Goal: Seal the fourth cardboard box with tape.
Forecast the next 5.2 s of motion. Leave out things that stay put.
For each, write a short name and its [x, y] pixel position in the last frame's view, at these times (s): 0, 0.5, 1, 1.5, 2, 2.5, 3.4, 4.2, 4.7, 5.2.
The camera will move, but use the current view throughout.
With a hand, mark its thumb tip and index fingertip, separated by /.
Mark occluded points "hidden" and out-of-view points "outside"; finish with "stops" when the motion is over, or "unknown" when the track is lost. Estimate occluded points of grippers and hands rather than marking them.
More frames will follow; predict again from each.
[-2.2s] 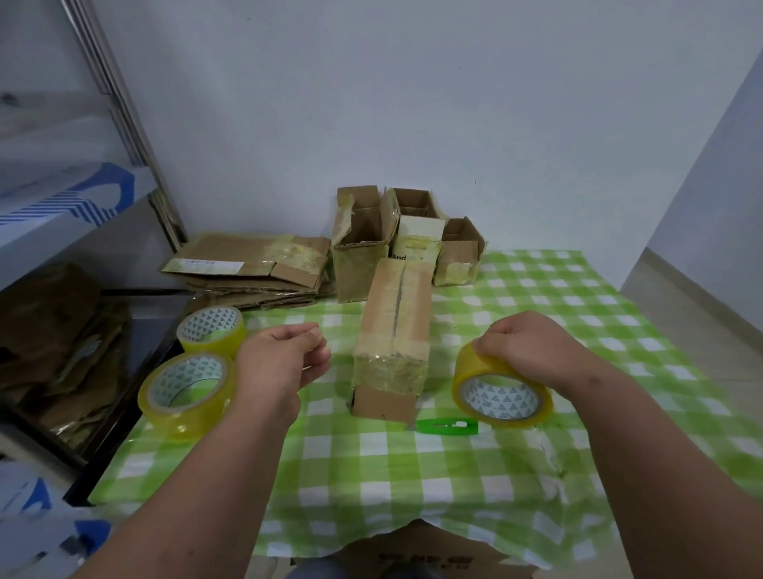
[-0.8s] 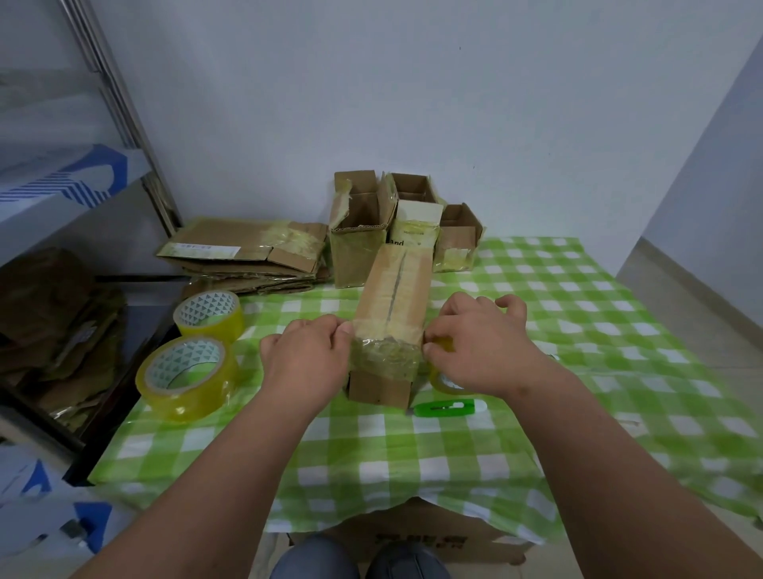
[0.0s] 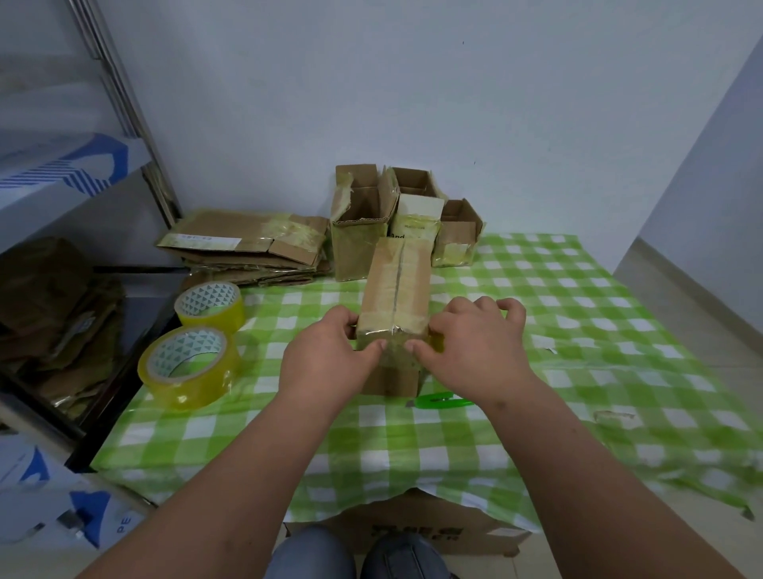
long brown dezone cardboard box: [395, 313] [395, 319] [395, 319] [397, 320] [392, 303] [368, 293] [366, 321] [378, 317] [372, 320] [372, 320]
yellow packing tape roll: [436, 343] hidden hidden hidden [420, 345] [412, 358] [342, 408] [349, 412] [345, 406] [345, 414]
left hand: [382, 337]/[360, 319] [387, 344]/[384, 307] [379, 352]/[358, 306] [369, 345]/[373, 329] [417, 357]/[345, 290] [367, 338]/[308, 277] [319, 345]/[275, 282] [327, 325]/[318, 276] [318, 342]/[319, 356] [320, 365]/[322, 363]
right hand: [404, 337]/[426, 336] [400, 340]/[427, 338] [415, 336]/[427, 341] [422, 331]/[429, 339] [420, 357]/[403, 331] [398, 361]/[407, 314] [348, 383]/[347, 406] [350, 393]/[337, 395] [344, 387]/[332, 388] [344, 402]/[338, 413]

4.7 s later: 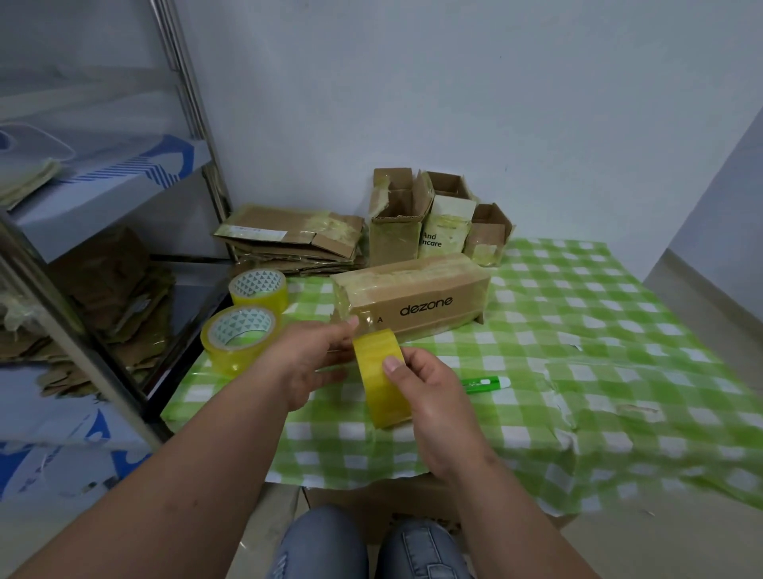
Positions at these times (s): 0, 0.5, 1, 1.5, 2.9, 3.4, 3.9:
yellow packing tape roll: [384, 377] [383, 384] [390, 376] [393, 379] [393, 383] [378, 380] [400, 352]
green utility knife: [482, 384] [482, 384] [458, 380] [421, 316] [433, 360] [458, 363] [458, 363]
left hand: [360, 322]/[359, 337] [360, 343]/[362, 342] [363, 336]/[363, 334] [365, 336]/[362, 334] [370, 336]/[361, 333] [363, 327]/[354, 330] [368, 307]/[362, 317]
right hand: [384, 360]/[373, 360] [385, 370]/[378, 381] [479, 385]/[454, 362] [421, 316]/[410, 311] [447, 355]/[439, 337] [363, 385]/[363, 362] [362, 379]/[404, 392]

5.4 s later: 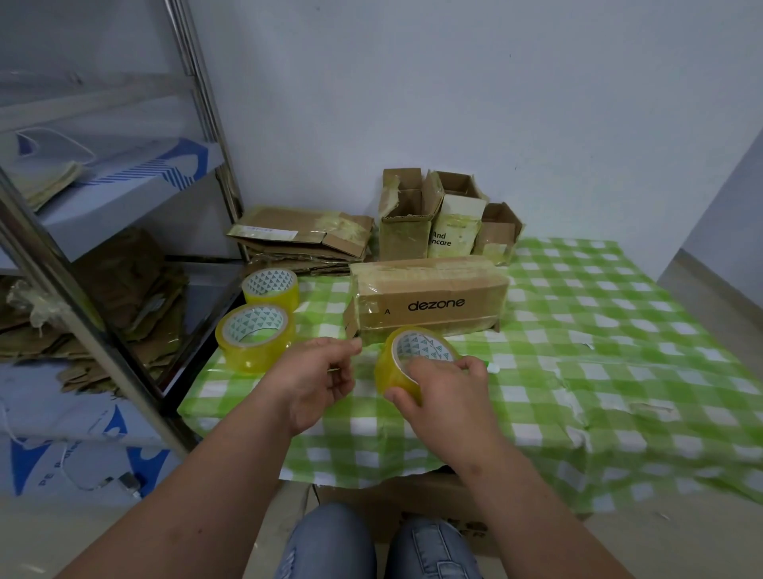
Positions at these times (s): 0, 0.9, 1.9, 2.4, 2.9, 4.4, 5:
long brown dezone cardboard box: [428, 298] [428, 298] [417, 281] [423, 279] [428, 283] [445, 249] [485, 274]
yellow packing tape roll: [415, 362] [402, 378] [387, 362] stops
left hand: [361, 351]/[360, 352] [339, 343]/[343, 317] [368, 299]/[355, 269] [352, 291]/[351, 259] [366, 270]/[353, 267] [407, 254]/[341, 231] [460, 292]/[448, 261]
right hand: [385, 376]/[399, 367] [414, 358]/[414, 355] [456, 284]/[471, 262] [475, 281]/[498, 262] [479, 292]/[498, 274] [453, 326]/[515, 252] [468, 325]/[512, 273]

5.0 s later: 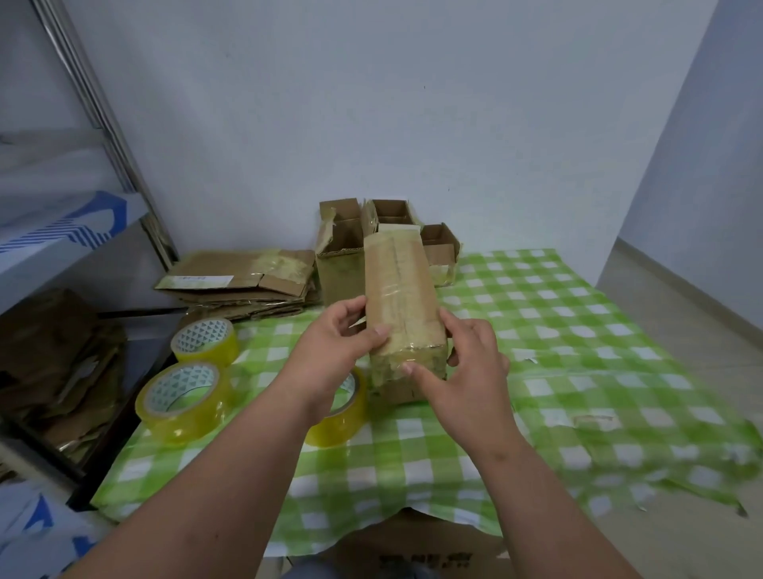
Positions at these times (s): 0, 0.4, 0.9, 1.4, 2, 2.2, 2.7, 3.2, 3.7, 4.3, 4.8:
yellow packing tape roll: [336, 409] [336, 409] [336, 409] [336, 409] [336, 409] [328, 399] [332, 391] [337, 403] [359, 402] [415, 358] [461, 347]
left hand: [387, 329]/[373, 299] [392, 338]/[393, 304] [381, 332]/[387, 307] [371, 333]/[384, 309] [253, 374]/[269, 345] [252, 399]/[276, 367] [276, 408]/[287, 367] [288, 390]/[297, 390] [294, 369]/[293, 377] [316, 307]/[324, 314] [337, 304]/[341, 309]
right hand: [399, 363]/[439, 303] [416, 328]/[417, 306] [413, 325]/[408, 306] [413, 323]/[404, 307] [328, 392]/[328, 367] [312, 427]/[309, 398] [329, 408]/[324, 400] [333, 419]/[329, 416] [353, 410]/[342, 403] [397, 348]/[411, 358] [463, 313]/[463, 331]

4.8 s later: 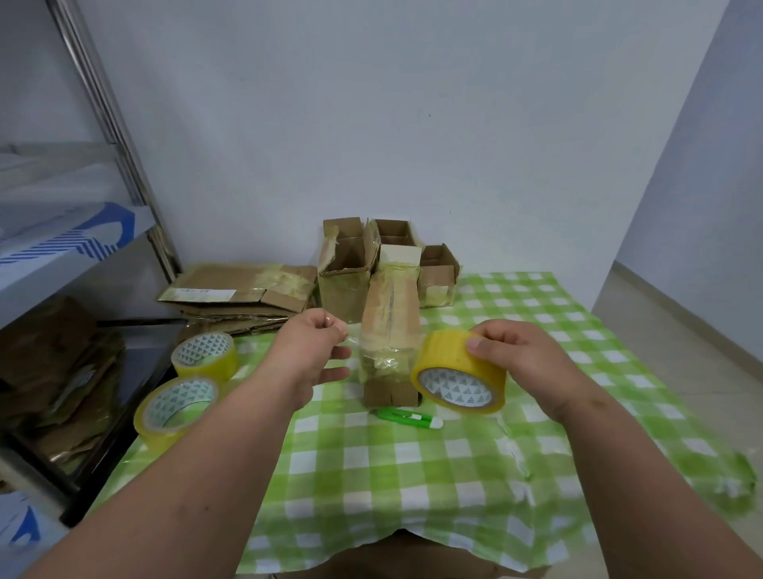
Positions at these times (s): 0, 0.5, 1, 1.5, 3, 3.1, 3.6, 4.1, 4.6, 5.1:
long brown dezone cardboard box: [391, 337] [391, 337] [391, 337] [391, 337] [385, 335] [382, 334] [379, 336] [381, 340] [366, 317] [344, 366]
yellow packing tape roll: [459, 371] [470, 358] [461, 364] [457, 365] hidden hidden hidden [434, 378] [395, 380] [329, 446]
left hand: [340, 325]/[343, 331] [337, 323]/[339, 327] [338, 351]/[337, 352] [354, 358]/[347, 357] [359, 352]/[363, 331] [357, 353]/[360, 331] [334, 364]/[353, 339] [367, 368]/[354, 347] [325, 336]/[304, 310] [329, 379]/[270, 332]
right hand: [463, 340]/[462, 357] [451, 320]/[455, 336] [444, 325]/[457, 340] [443, 330]/[441, 330] [403, 356]/[405, 350] [399, 356]/[401, 353] [401, 360]/[400, 356] [409, 359]/[424, 345] [401, 363]/[390, 358] [324, 437]/[318, 414]

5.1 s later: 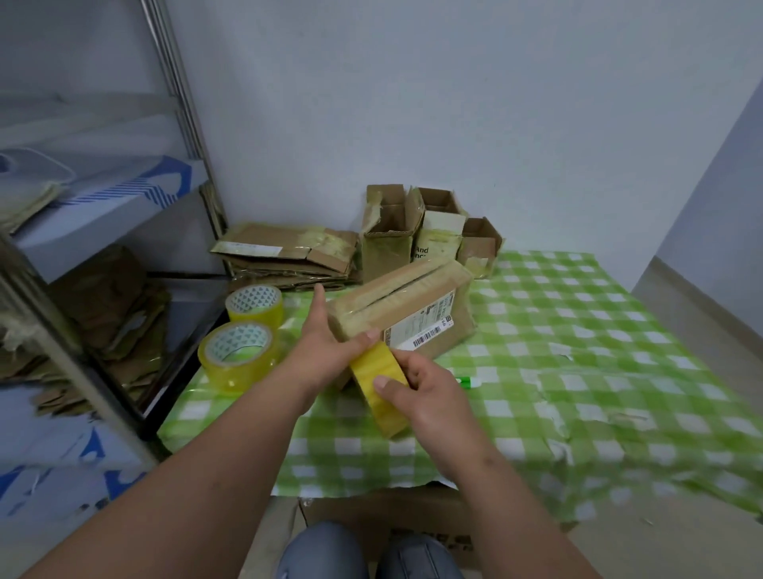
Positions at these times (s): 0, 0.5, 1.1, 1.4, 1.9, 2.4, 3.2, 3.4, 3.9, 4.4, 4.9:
long brown dezone cardboard box: [403, 314] [393, 314] [405, 312] [405, 307] [410, 307] [407, 299] stops
green utility knife: [465, 382] [465, 382] [465, 382] [465, 382] hidden hidden [437, 389] [458, 356] [408, 323] [387, 328] [379, 336]
left hand: [380, 329]/[323, 284] [358, 329]/[324, 299] [358, 332]/[340, 306] [363, 321]/[339, 295] [363, 325]/[336, 287] [378, 329]/[369, 349] [385, 353]/[378, 360] [383, 355]/[377, 356] [383, 354]/[374, 346] [381, 352]/[374, 344] [382, 353]/[380, 351]
right hand: [377, 379]/[373, 358] [388, 386]/[373, 370] [382, 385]/[376, 380] [400, 371]/[395, 377] [401, 381]/[386, 373] [401, 384]/[401, 379] [443, 388]/[439, 377] [459, 361]/[458, 357] [411, 329]/[396, 320] [405, 322]/[382, 319] [394, 330]/[377, 326]

